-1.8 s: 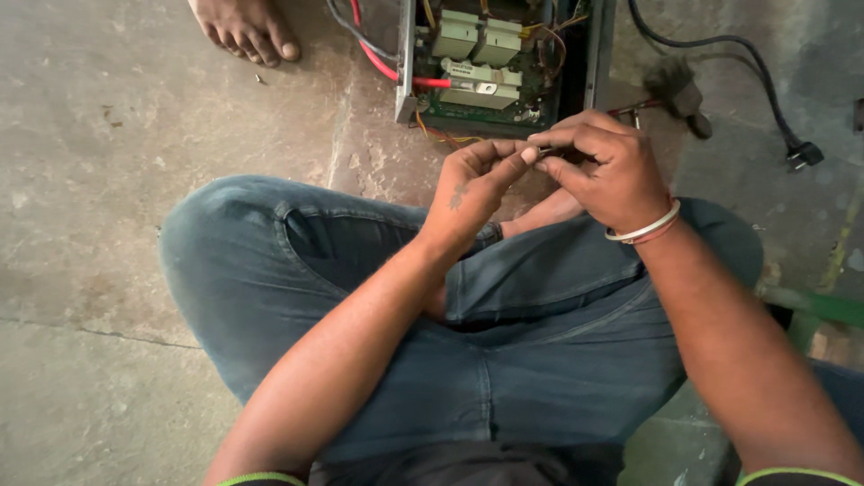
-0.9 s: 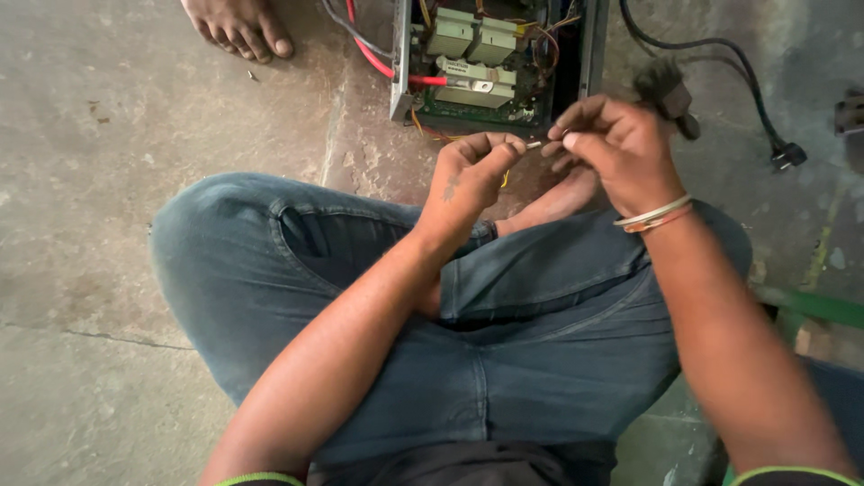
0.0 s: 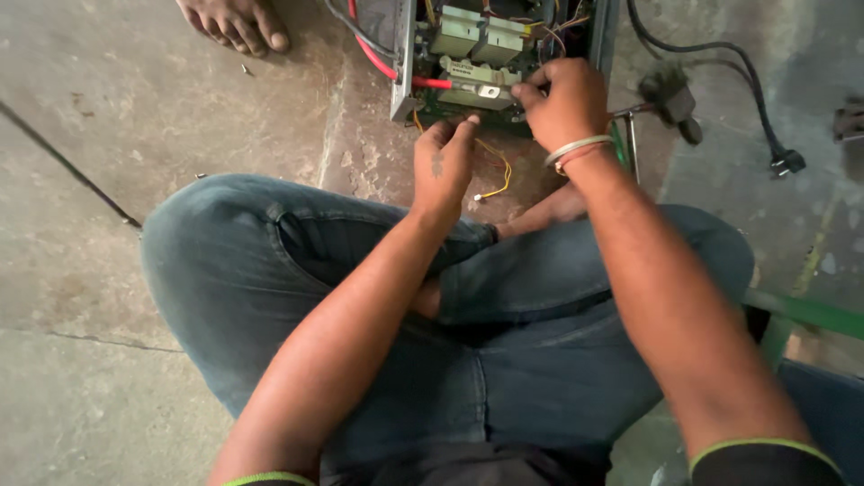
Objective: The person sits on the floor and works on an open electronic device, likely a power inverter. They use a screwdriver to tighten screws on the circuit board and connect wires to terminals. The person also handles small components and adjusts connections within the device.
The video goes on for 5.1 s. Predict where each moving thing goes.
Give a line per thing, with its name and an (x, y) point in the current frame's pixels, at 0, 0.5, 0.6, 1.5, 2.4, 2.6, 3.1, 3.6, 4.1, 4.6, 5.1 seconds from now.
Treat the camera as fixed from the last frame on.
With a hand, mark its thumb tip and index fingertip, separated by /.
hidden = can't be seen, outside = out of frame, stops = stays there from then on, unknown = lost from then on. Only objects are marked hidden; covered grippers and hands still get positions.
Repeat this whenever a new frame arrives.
right hand: (516, 89)/(530, 90) (524, 84)/(531, 94) (528, 84)/(540, 87) (529, 84)/(539, 84) (527, 84)/(535, 88) (528, 84)/(533, 87) (523, 84)/(527, 80) (522, 85)/(520, 80) (512, 87)/(509, 78) (501, 86)/(500, 74) (502, 88)/(496, 75)

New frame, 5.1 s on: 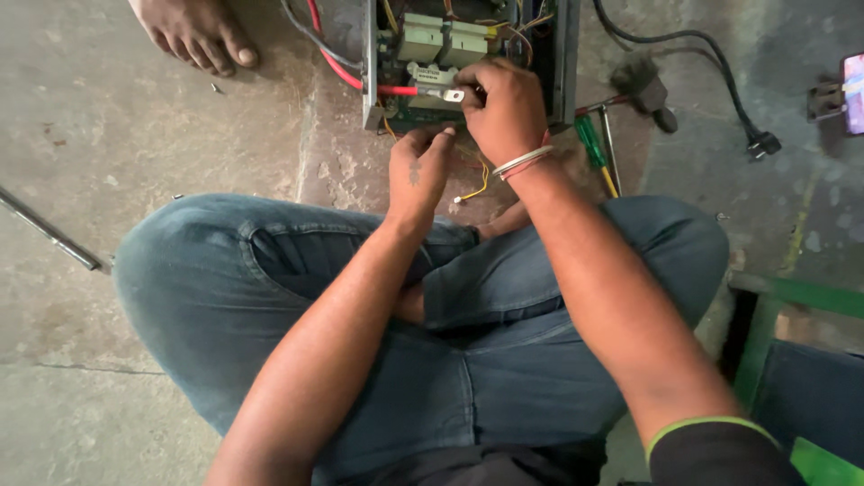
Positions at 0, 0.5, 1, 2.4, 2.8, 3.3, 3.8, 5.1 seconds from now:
left hand: (447, 130)/(452, 129) (445, 128)/(451, 129) (419, 99)/(438, 127) (419, 91)/(429, 102) (424, 92)/(432, 89) (417, 83)/(429, 84) (408, 85)/(428, 95) (439, 86)/(435, 96)

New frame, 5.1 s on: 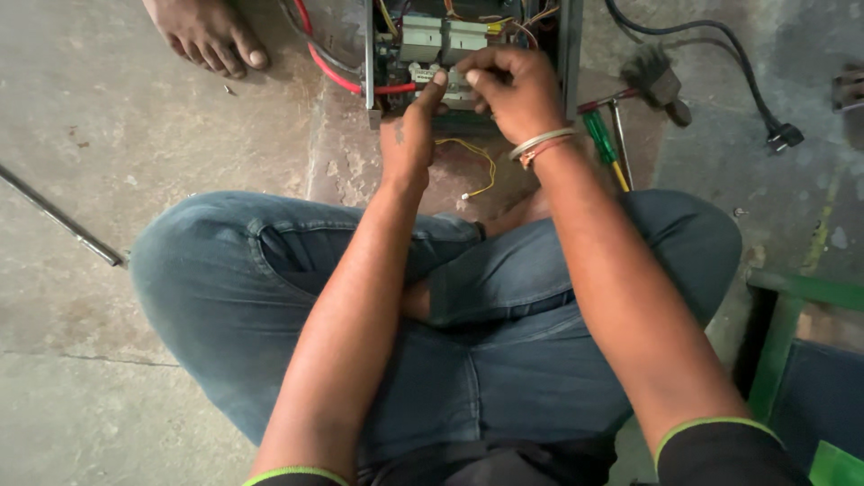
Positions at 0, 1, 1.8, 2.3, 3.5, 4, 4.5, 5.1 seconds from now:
red cable with metal lug: (385, 90) (389, 91) (409, 100) (400, 96) (392, 89) stops
green circuit board with heat sinks: (451, 63) (454, 67) (482, 76) (473, 67) (455, 58) stops
left hand: (441, 79)/(438, 90) (439, 76)/(440, 114) (463, 87)/(457, 124) (458, 83)/(450, 116) (443, 77)/(445, 96) (445, 73)/(447, 102) (444, 75)/(438, 109) (441, 77)/(437, 102)
right hand: (468, 76)/(461, 69) (459, 96)/(467, 85) (756, 201)/(759, 217) (687, 282)/(691, 284) (461, 84)/(460, 78) (458, 82)/(461, 73) (453, 135)/(458, 125) (436, 146)/(445, 141)

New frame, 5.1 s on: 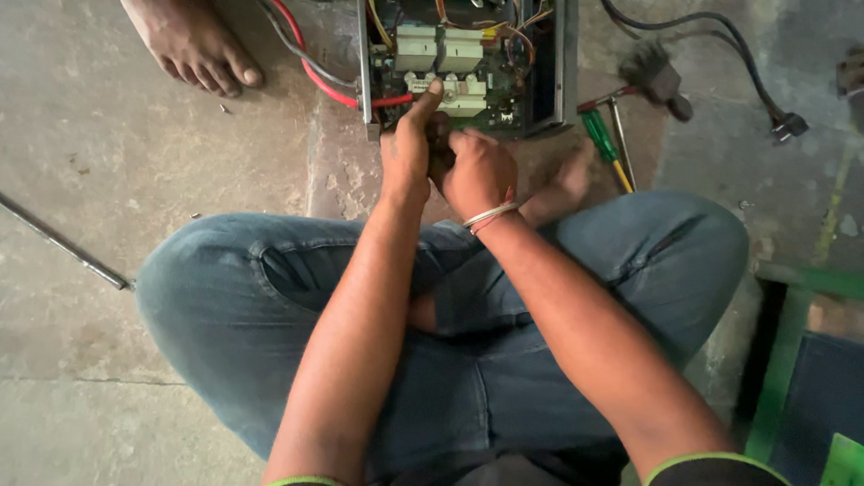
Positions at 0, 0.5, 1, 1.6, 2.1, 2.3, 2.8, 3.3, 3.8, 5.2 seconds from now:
right hand: (435, 157)/(444, 151) (454, 98)/(460, 91) stops

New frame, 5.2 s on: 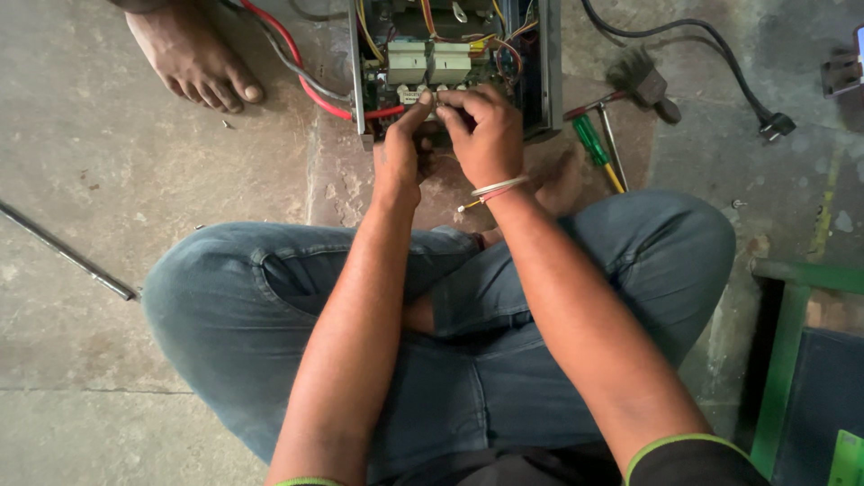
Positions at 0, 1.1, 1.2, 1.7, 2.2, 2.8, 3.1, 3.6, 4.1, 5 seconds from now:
right hand: (441, 109)/(444, 95) (470, 116)/(457, 110) (460, 119)/(448, 84) (443, 106)/(450, 89) (443, 104)/(455, 96) (437, 100)/(450, 91) (436, 100)/(444, 91) (440, 106)/(447, 97) (451, 102)/(447, 92) (455, 101)/(455, 91)

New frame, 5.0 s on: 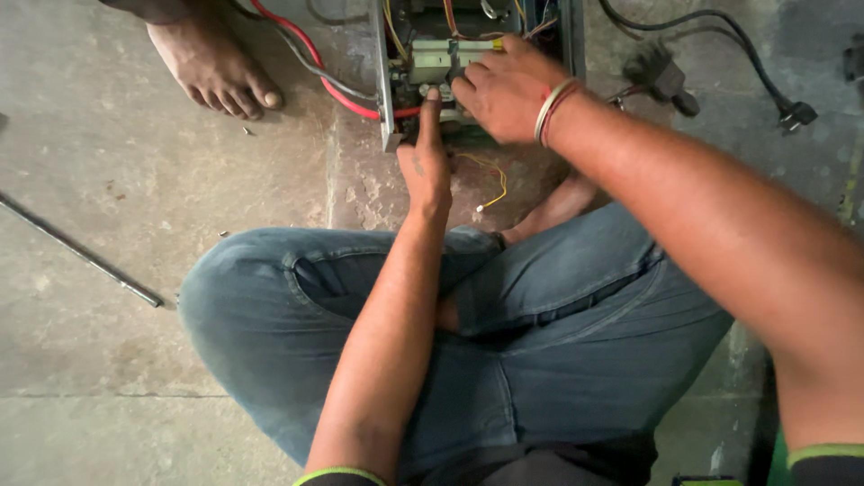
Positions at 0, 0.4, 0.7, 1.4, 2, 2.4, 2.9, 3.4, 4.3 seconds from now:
small silver bolt with nut: hidden hidden hidden hidden (746, 219) (746, 219) (631, 164) (483, 94) (495, 98)
left hand: (430, 97)/(451, 129) (432, 100)/(437, 106) (429, 99)/(445, 120) (437, 107)/(453, 135) (447, 104)/(459, 140) (452, 105)/(464, 139) (457, 102)/(468, 141) (488, 103)/(497, 102) (483, 108)/(494, 96)
right hand: (477, 106)/(477, 96) (468, 110)/(473, 80) (463, 111)/(473, 101) (472, 155)/(486, 149) (747, 244)/(743, 233) (751, 229)/(763, 215) (744, 178)/(744, 177) (501, 96)/(493, 95) (500, 110)/(490, 93)

